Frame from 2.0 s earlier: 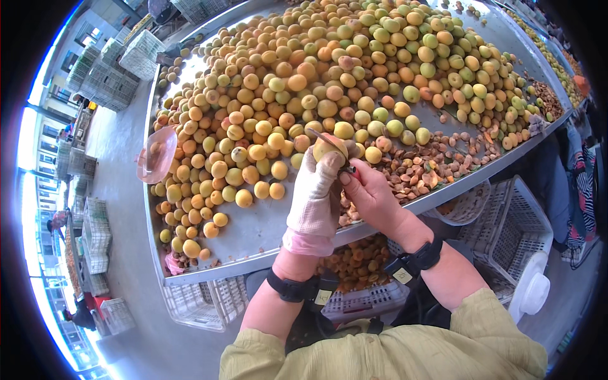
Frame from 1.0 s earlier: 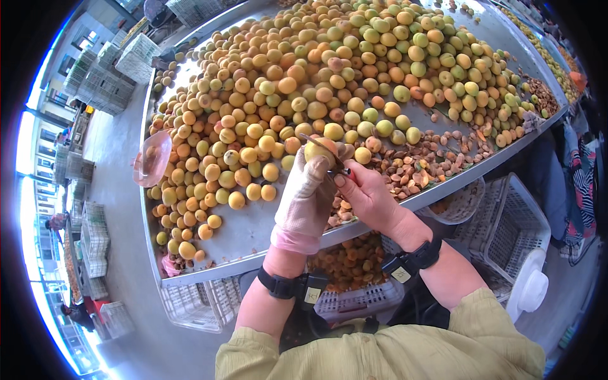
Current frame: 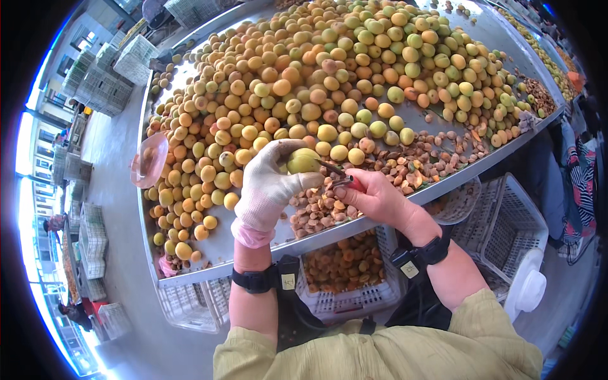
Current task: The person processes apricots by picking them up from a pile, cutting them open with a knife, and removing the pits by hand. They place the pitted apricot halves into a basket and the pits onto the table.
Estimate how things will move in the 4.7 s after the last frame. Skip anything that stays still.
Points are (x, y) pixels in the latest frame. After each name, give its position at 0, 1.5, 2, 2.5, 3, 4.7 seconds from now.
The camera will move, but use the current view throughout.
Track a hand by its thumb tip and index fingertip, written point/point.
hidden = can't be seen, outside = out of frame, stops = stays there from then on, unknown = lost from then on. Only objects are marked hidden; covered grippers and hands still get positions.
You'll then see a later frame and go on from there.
red-handled curved knife: (344, 178) (329, 151) (330, 151) (327, 158) (320, 160) (355, 134)
yellow-green apricot: (303, 162) (307, 161) (325, 158) (315, 163) (306, 167) (321, 167)
left hand: (322, 177)/(304, 148) (313, 151)/(318, 166) (322, 151)/(329, 159) (327, 167)/(325, 178) (298, 151)/(309, 158) (282, 147)/(304, 160)
right hand: (336, 190)/(343, 196) (324, 155)/(311, 162) (327, 157)/(330, 160) (326, 158)/(310, 180) (317, 170)/(327, 164) (356, 139)/(340, 155)

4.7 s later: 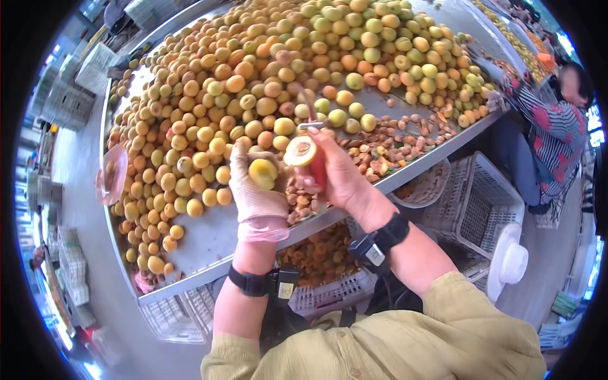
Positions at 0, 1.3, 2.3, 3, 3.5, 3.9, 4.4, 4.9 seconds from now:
red-handled curved knife: (312, 125) (296, 143) (493, 275) (352, 153) (432, 176) (407, 81) (358, 137) (395, 147)
yellow-green apricot: (279, 163) (291, 183) (306, 187) (278, 169) (295, 177) (293, 176) (289, 177) (296, 183)
left hand: (237, 146)/(261, 157) (290, 160)/(303, 157) (306, 166)/(316, 155) (262, 144)/(272, 145) (285, 156)/(300, 153) (288, 157)/(291, 147) (296, 167)/(286, 143) (303, 165)/(297, 142)
right hand: (313, 131)/(298, 149) (304, 159)/(299, 148) (480, 295)/(477, 285) (327, 175)/(328, 188) (421, 194)/(424, 196) (392, 86)/(393, 111) (344, 136)/(342, 150) (383, 140)/(371, 156)

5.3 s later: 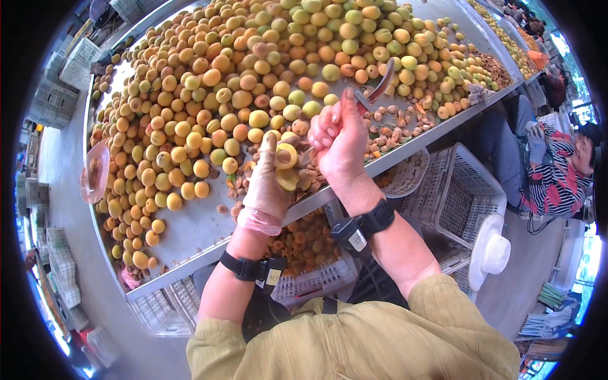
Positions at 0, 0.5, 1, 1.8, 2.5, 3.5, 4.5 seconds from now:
red-handled curved knife: (365, 101) (350, 104) (341, 100) (350, 113) (368, 101) (354, 98) (335, 86)
yellow-green apricot: (286, 164) (294, 169) (297, 170) (304, 170) (294, 163) (303, 163) (288, 170)
left hand: (268, 135)/(292, 136) (281, 141)/(297, 157) (282, 146)/(296, 158) (290, 148)/(303, 156) (281, 143)/(300, 142) (321, 168)/(309, 149) (248, 143)/(303, 166)
right hand: (351, 89)/(338, 122) (327, 99)/(321, 121) (314, 95)/(315, 124) (340, 102)/(332, 125) (348, 88)/(338, 117) (342, 89)/(336, 115) (312, 99)/(303, 108)

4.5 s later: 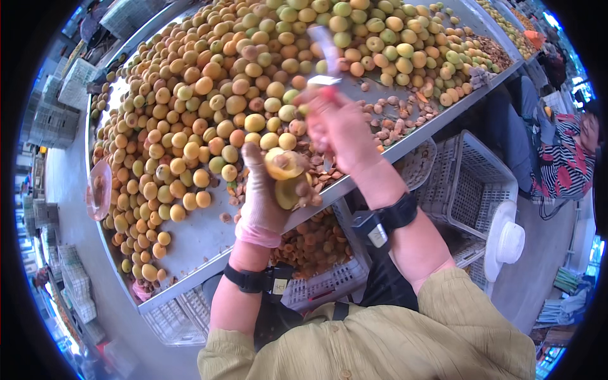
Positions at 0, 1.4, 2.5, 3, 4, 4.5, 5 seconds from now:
red-handled curved knife: (326, 81) (380, 94) (334, 109) (323, 110) (285, 122) (249, 141) (252, 156)
yellow-green apricot: (285, 173) (279, 186) (304, 169) hidden hidden hidden hidden
left hand: (242, 149)/(301, 167) (288, 188)/(276, 153) (288, 150)/(303, 155) (284, 155)/(297, 164) (273, 159)/(286, 159) (215, 153)/(237, 142) (241, 155)/(260, 151)
right hand: (303, 97)/(295, 107) (367, 89)/(359, 115) (311, 104)/(315, 138) (300, 103)/(299, 132) (267, 118)/(272, 149) (237, 161)/(249, 149) (252, 174)/(261, 154)

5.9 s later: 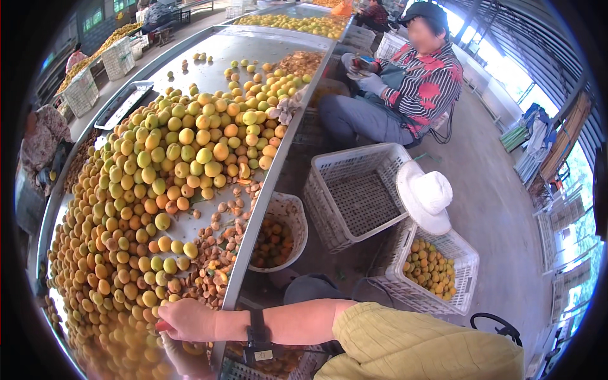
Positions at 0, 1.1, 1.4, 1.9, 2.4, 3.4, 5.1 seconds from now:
red-handled curved knife: (161, 324) (163, 278) (159, 308) (153, 261) (161, 303) (181, 218) (237, 162)
yellow-green apricot: hidden (172, 330) (171, 327) (168, 342) (168, 366) (184, 361) hidden
left hand: (159, 330)/(169, 319) (138, 334)/(161, 307) (141, 329)/(158, 306) (141, 336)/(153, 321) (144, 365)/(143, 354) (157, 359)/(159, 352) (156, 359)/(159, 345)
right hand: (170, 330)/(170, 320) (165, 301)/(166, 289) (166, 321)/(161, 304) (156, 282)/(160, 279) (168, 330)/(171, 327) (167, 245)/(169, 243) (216, 179)/(221, 181)

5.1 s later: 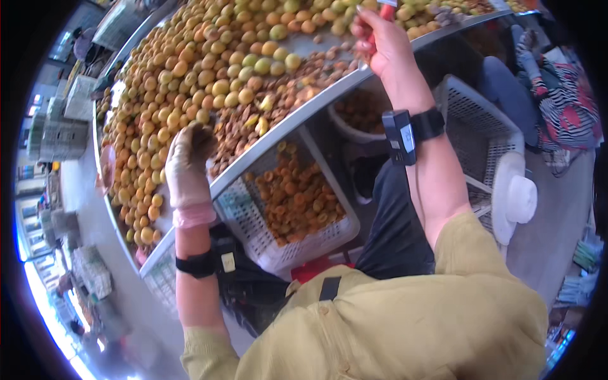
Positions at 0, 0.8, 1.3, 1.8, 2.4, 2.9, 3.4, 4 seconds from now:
red-handled curved knife: (388, 8) (425, 120) (319, 18) (307, 29) (233, 78) (257, 83) (234, 68) (241, 97)
reddish-orange apricot: (294, 26) (294, 26) (294, 26) (273, 50) (242, 92) (260, 100) (227, 97) (203, 92)
left hand: (183, 133)/(197, 125) (169, 121)/(180, 113) (192, 106)/(206, 98) (200, 103)/(214, 98) (214, 97)/(228, 88) (212, 102)/(247, 101) (200, 103)/(216, 85) (191, 92)/(196, 80)
right hand: (360, 9)/(363, 14) (418, 125)/(418, 117) (317, 24)/(317, 16) (307, 37)/(313, 29) (226, 103)/(230, 93) (244, 116)/(245, 98) (228, 78)/(230, 85) (233, 106)/(247, 108)

